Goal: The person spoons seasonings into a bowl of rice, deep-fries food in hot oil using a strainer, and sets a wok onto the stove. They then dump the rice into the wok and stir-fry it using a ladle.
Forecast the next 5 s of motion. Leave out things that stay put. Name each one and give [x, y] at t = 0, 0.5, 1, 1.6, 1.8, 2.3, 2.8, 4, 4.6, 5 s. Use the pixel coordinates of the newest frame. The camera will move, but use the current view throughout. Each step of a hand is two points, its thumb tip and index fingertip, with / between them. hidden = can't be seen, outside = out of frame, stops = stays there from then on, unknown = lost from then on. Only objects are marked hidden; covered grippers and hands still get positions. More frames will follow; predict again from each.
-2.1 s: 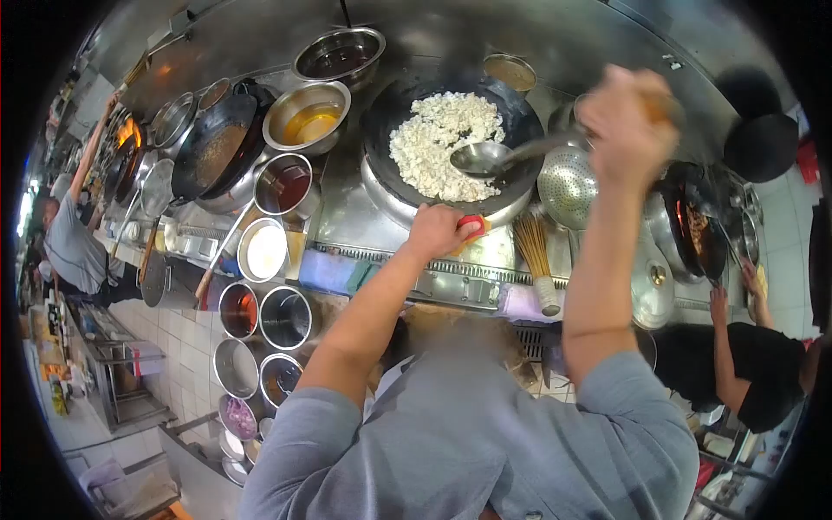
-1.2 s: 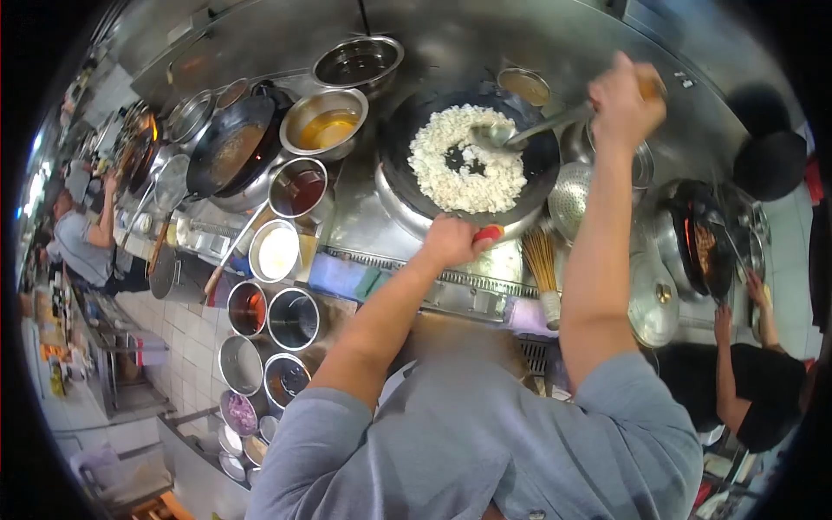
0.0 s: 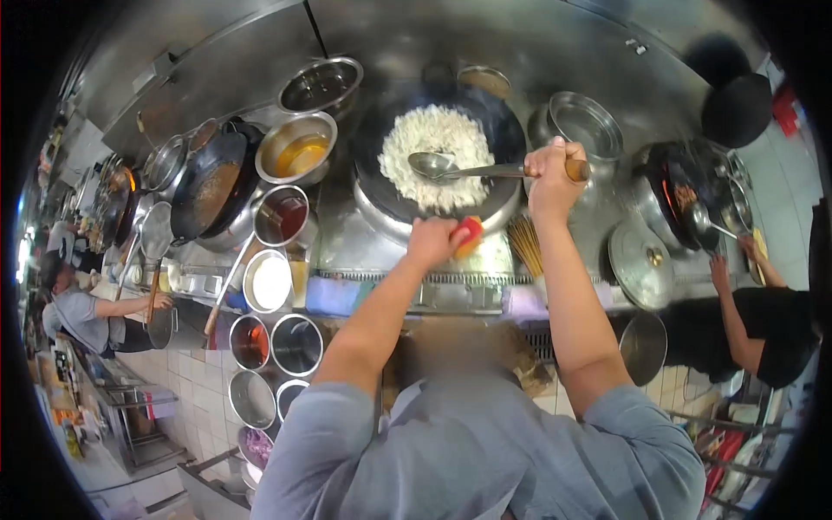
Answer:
black wok with rice: [439, 152] [438, 183] [435, 218] [436, 174] [441, 198] [440, 189] [435, 157] [436, 158] [442, 154] [443, 158]
long steel ladle with wooden grip: [487, 170] [496, 171] [508, 207] [519, 211] [509, 196] [483, 209] [480, 190] [500, 210] [479, 172] [494, 168]
red and yellow cloth pad: [467, 234] [484, 271] [488, 316] [495, 255] [484, 297] [493, 290] [465, 232] stops
left hand: [469, 235]/[455, 239] [486, 281]/[473, 281] [493, 316]/[476, 316] [495, 263]/[478, 265] [490, 300]/[477, 297] [496, 296]/[480, 290] [457, 221]/[445, 223] [466, 235]/[451, 231] stops
right hand: [561, 136]/[560, 156] [570, 129]/[571, 150] [600, 151]/[600, 173] [617, 132]/[616, 158] [584, 161]/[587, 178] [534, 249]/[546, 231] [503, 229]/[500, 226] [550, 276]/[538, 262] [504, 228]/[503, 211] [516, 220]/[518, 205]

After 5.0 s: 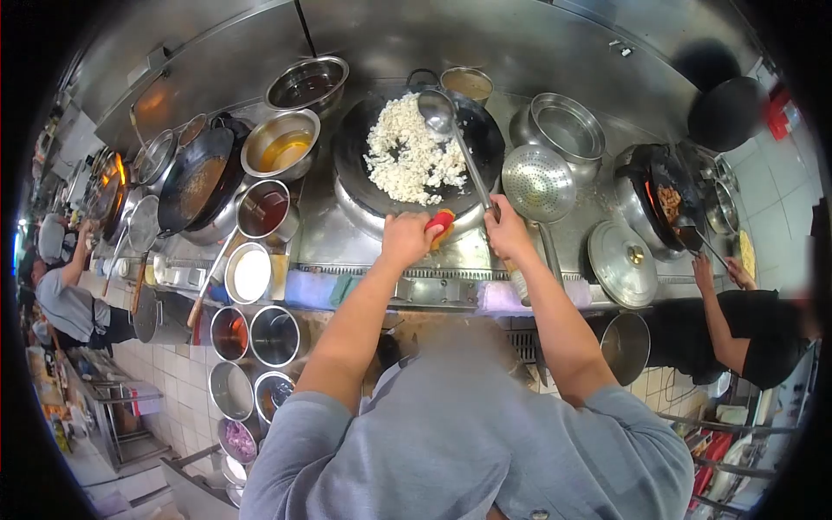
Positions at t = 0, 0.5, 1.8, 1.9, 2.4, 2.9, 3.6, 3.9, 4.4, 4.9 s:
black wok with rice: [419, 153] [431, 150] [414, 156] [411, 155] [401, 199] [403, 169] [398, 174] [405, 151] stops
long steel ladle with wooden grip: [469, 164] [482, 191] [463, 172] [438, 186] [537, 301] [474, 226] [468, 224] [464, 185] [443, 135] [441, 167]
red and yellow cloth pad: [439, 226] [439, 224] [439, 226] [437, 226] [466, 283] [449, 247] [456, 257] [440, 221] stops
left hand: [441, 227]/[427, 225] [438, 227]/[423, 225] [433, 228]/[424, 227] [435, 230]/[425, 229] [461, 265]/[445, 266] [453, 258]/[441, 257] [454, 257]/[443, 255] [436, 227]/[429, 224] [434, 230]/[425, 225] [431, 227]/[421, 223]
right hand: [490, 214]/[493, 200] [495, 223]/[495, 215] [494, 239]/[491, 207] [472, 246]/[469, 217] [628, 382]/[612, 335] [544, 305]/[535, 270] [546, 313]/[538, 283] [514, 245]/[512, 218] [481, 193]/[481, 171] [470, 216]/[470, 200]

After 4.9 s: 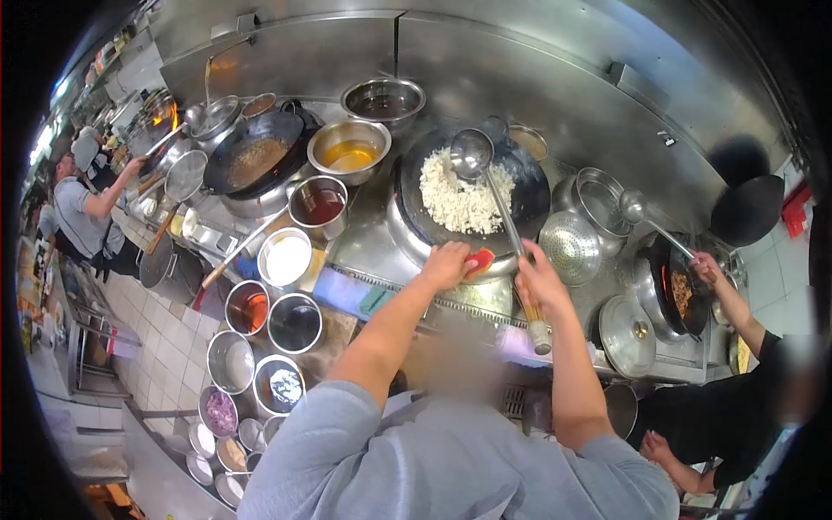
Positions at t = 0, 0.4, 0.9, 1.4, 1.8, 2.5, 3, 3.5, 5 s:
black wok with rice: [473, 188] [476, 192] [481, 189] [481, 188] [480, 188] [477, 194] [481, 197] [475, 219] [471, 195]
long steel ladle with wooden grip: [502, 212] [514, 220] [536, 219] [511, 212] [509, 237] [529, 250] [539, 275] [516, 250] [519, 205]
red and yellow cloth pad: [480, 261] [476, 262] [475, 262] [476, 262] [478, 263] [478, 262] [491, 264] [493, 307] [481, 260]
left hand: [476, 262]/[467, 256] [469, 262]/[462, 259] [468, 262]/[461, 257] [470, 262]/[462, 259] [471, 261]/[463, 257] [473, 261]/[465, 257] [489, 272]/[479, 272] [495, 314]/[485, 309] [480, 263]/[470, 259]
right hand: [517, 259]/[518, 247] [531, 285]/[532, 267] [546, 268]/[545, 255] [520, 261]/[524, 248] [529, 271]/[528, 264] [553, 300]/[547, 271] [583, 359]/[583, 327] [553, 317]/[551, 290] [521, 260]/[533, 245]

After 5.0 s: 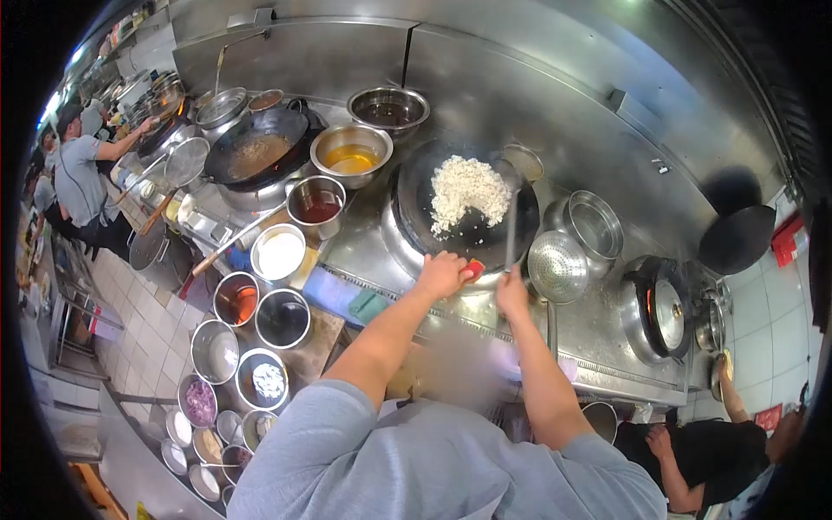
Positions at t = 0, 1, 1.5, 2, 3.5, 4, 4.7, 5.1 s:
black wok with rice: [467, 207] [472, 203] [474, 205] [478, 202] [476, 207] [473, 213] [469, 238] [469, 240]
long steel ladle with wooden grip: [512, 221] [485, 248] [500, 227] [488, 244] [472, 236] [478, 259] [510, 251] [552, 336]
red and yellow cloth pad: [472, 270] [468, 273] [467, 273] [467, 272] [466, 270] [470, 275] [480, 321] [487, 328]
left hand: [470, 273]/[461, 269] [466, 272]/[456, 268] [464, 272]/[454, 267] [462, 271]/[453, 266] [462, 273]/[453, 267] [470, 274]/[459, 273] [480, 326]/[471, 321] [492, 321]/[476, 318]
right hand: [510, 274]/[523, 261] [503, 292]/[500, 285] [508, 281]/[513, 269] [508, 288]/[509, 278] [489, 292]/[494, 272] [497, 320]/[501, 297] [539, 323]/[536, 297] [617, 399]/[609, 371]

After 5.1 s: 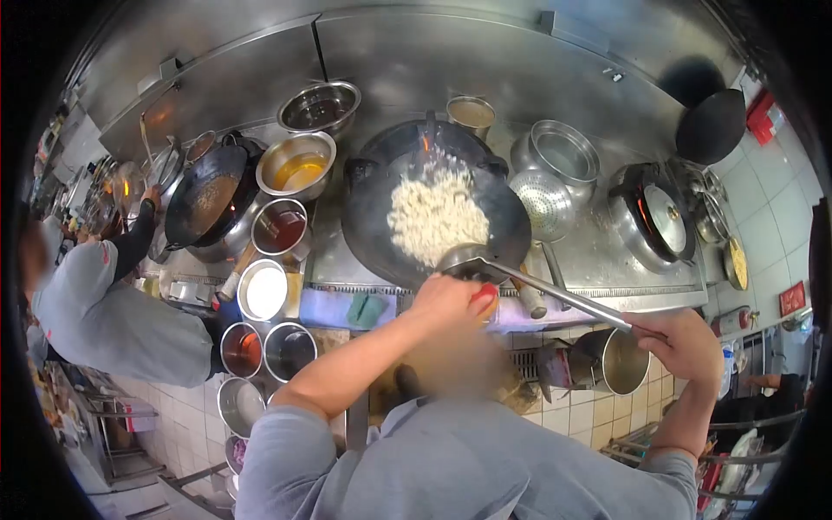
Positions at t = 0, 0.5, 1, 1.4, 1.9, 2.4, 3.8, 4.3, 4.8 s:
black wok with rice: [437, 216] [418, 193] [418, 176] [427, 173] [441, 199] [435, 211] [426, 177] stops
long steel ladle with wooden grip: [553, 291] [478, 237] [454, 217] [459, 190] [568, 279] [489, 225] [495, 179] [454, 196] [480, 239]
red and yellow cloth pad: [485, 299] [475, 260] [449, 242] [450, 245] [487, 270] [492, 302] [449, 240] stops
left hand: [488, 290]/[471, 292] [478, 268]/[466, 268] [449, 246]/[441, 242] [446, 247]/[437, 245] [483, 270]/[468, 272] [492, 300]/[477, 300] [449, 245]/[438, 242] stops
right hand: [638, 339]/[622, 312] [534, 314]/[530, 282] [498, 278]/[498, 253] [489, 245]/[494, 240] [637, 343]/[625, 303] [546, 289]/[537, 261] [509, 232]/[512, 214] [493, 244]/[482, 243] [520, 272]/[509, 271]

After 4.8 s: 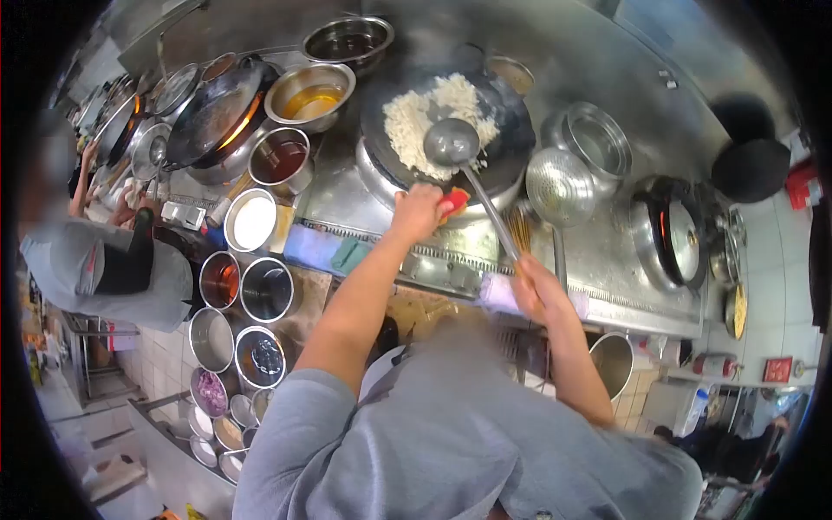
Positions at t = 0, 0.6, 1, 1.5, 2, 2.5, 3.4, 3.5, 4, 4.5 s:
black wok with rice: [446, 129] [456, 130] [456, 124] [454, 122] [452, 124] [449, 135] [436, 135] [437, 150] [440, 149] [448, 130]
long steel ladle with wooden grip: [489, 208] [474, 159] [483, 170] [492, 172] [456, 179] [474, 200] [510, 210] [534, 257] [487, 171] [505, 139]
red and yellow cloth pad: [454, 203] [451, 204] [451, 203] [451, 203] [448, 204] [458, 219] [471, 216] [462, 243] [474, 251] [472, 204]
left hand: [449, 208]/[437, 202] [447, 207]/[436, 202] [448, 206]/[435, 202] [447, 206]/[436, 203] [444, 206]/[433, 201] [456, 210]/[447, 209] [473, 234]/[456, 235] [469, 254]/[452, 255] [473, 253]/[460, 249] [468, 214]/[458, 208]
right hand: [523, 254]/[512, 250] [493, 209]/[492, 201] [503, 218]/[499, 212] [513, 226]/[516, 215] [494, 249]/[495, 217] [515, 272]/[516, 242] [567, 307]/[566, 272] [607, 350]/[604, 313] [523, 258]/[522, 228] [555, 99]/[557, 113]

